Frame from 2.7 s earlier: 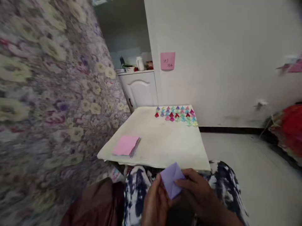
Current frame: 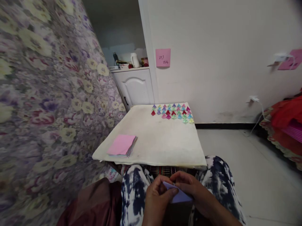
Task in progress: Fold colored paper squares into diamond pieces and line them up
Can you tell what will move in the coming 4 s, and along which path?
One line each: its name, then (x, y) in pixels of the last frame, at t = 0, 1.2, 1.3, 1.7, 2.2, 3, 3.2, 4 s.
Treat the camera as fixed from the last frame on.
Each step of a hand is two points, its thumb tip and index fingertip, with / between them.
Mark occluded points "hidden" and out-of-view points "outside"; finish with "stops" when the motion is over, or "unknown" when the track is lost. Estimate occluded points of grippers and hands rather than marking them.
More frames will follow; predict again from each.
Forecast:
purple origami paper: (178, 193) (174, 187) (174, 187) (174, 185) (170, 182) (169, 181) stops
left hand: (179, 189)/(172, 187) (167, 178)/(168, 185) (166, 179)/(167, 188) (165, 177)/(166, 194) (177, 185)/(173, 186) (174, 183)/(173, 188) (174, 183)/(174, 187) (170, 183)/(176, 179)
right hand: (175, 186)/(172, 182) (177, 182)/(182, 186) (177, 181)/(181, 186) (179, 175)/(180, 183) (177, 174)/(179, 184) (181, 179)/(175, 177) (180, 180)/(174, 181) (175, 184)/(169, 186)

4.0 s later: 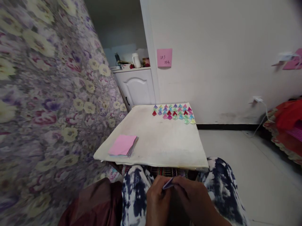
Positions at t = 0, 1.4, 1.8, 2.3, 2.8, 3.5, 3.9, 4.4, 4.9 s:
purple origami paper: (168, 185) (174, 182) (173, 182) (175, 182) (178, 183) (176, 186) (174, 183) stops
left hand: (171, 185)/(177, 181) (173, 184)/(173, 188) (176, 186)/(174, 189) (180, 189)/(182, 191) (176, 186)/(180, 189) (180, 187)/(180, 189) (177, 185)/(178, 186) (178, 186)/(179, 189) (178, 186)/(180, 191)
right hand: (176, 186)/(170, 188) (177, 186)/(174, 178) (176, 182)/(176, 185) (177, 180)/(179, 184) (178, 178)/(178, 182) (177, 179)/(179, 184) (180, 180)/(180, 179) (179, 181)/(177, 178) (177, 184)/(177, 186)

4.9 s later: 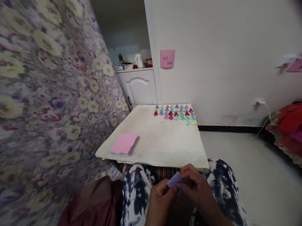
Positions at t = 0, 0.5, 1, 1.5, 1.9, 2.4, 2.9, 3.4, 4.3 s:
purple origami paper: (175, 181) (174, 184) (173, 182) (171, 180) (173, 180) (173, 179) (180, 188) (181, 190) (174, 183)
left hand: (179, 185)/(181, 190) (177, 185)/(180, 187) (173, 182)/(177, 183) (172, 179)/(176, 178) (173, 180)/(177, 179) (176, 183)/(176, 182) (182, 190)/(180, 191) (182, 191)/(176, 190) (178, 187)/(173, 186)
right hand: (178, 183)/(178, 185) (182, 189)/(177, 190) (180, 189)/(172, 187) (182, 190)/(174, 185) (177, 182)/(177, 178) (176, 184)/(176, 180) (180, 178)/(182, 181) (179, 182)/(179, 184) (178, 187)/(180, 188)

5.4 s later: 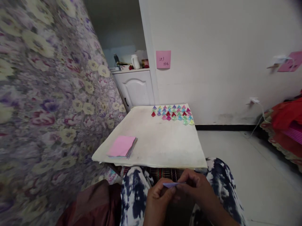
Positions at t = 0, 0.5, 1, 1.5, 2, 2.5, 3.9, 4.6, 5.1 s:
left hand: (177, 188)/(176, 189) (173, 187)/(174, 187) (173, 188)/(174, 185) (172, 188)/(174, 179) (171, 185)/(171, 180) (174, 188)/(172, 188) (179, 187)/(178, 192) stops
right hand: (178, 186)/(181, 188) (179, 187)/(175, 188) (179, 187)/(174, 187) (174, 188)/(169, 187) (175, 188)/(173, 192) (175, 190)/(174, 193) (180, 185)/(179, 181) (182, 186)/(181, 183) (180, 186)/(181, 184)

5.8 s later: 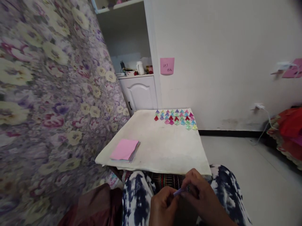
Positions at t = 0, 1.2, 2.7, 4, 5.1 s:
left hand: (180, 194)/(180, 202) (180, 194)/(178, 198) (180, 195)/(176, 197) (181, 193)/(182, 196) (182, 193)/(177, 194)
right hand: (183, 191)/(183, 192) (183, 196)/(178, 199) (179, 192)/(183, 196) (181, 187)/(183, 190) (181, 187)/(184, 191)

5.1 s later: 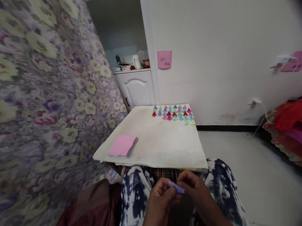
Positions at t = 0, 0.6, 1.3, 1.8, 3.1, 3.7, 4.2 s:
left hand: (177, 187)/(172, 188) (174, 186)/(173, 188) (179, 188)/(179, 190) (176, 188)/(180, 195) (174, 186)/(174, 188) (170, 184)/(170, 183) (170, 191)/(174, 193)
right hand: (177, 182)/(180, 184) (177, 188)/(180, 192) (177, 184)/(178, 187) (179, 186)/(183, 190) (179, 190)/(179, 193) (178, 189)/(179, 193) (177, 191)/(180, 194)

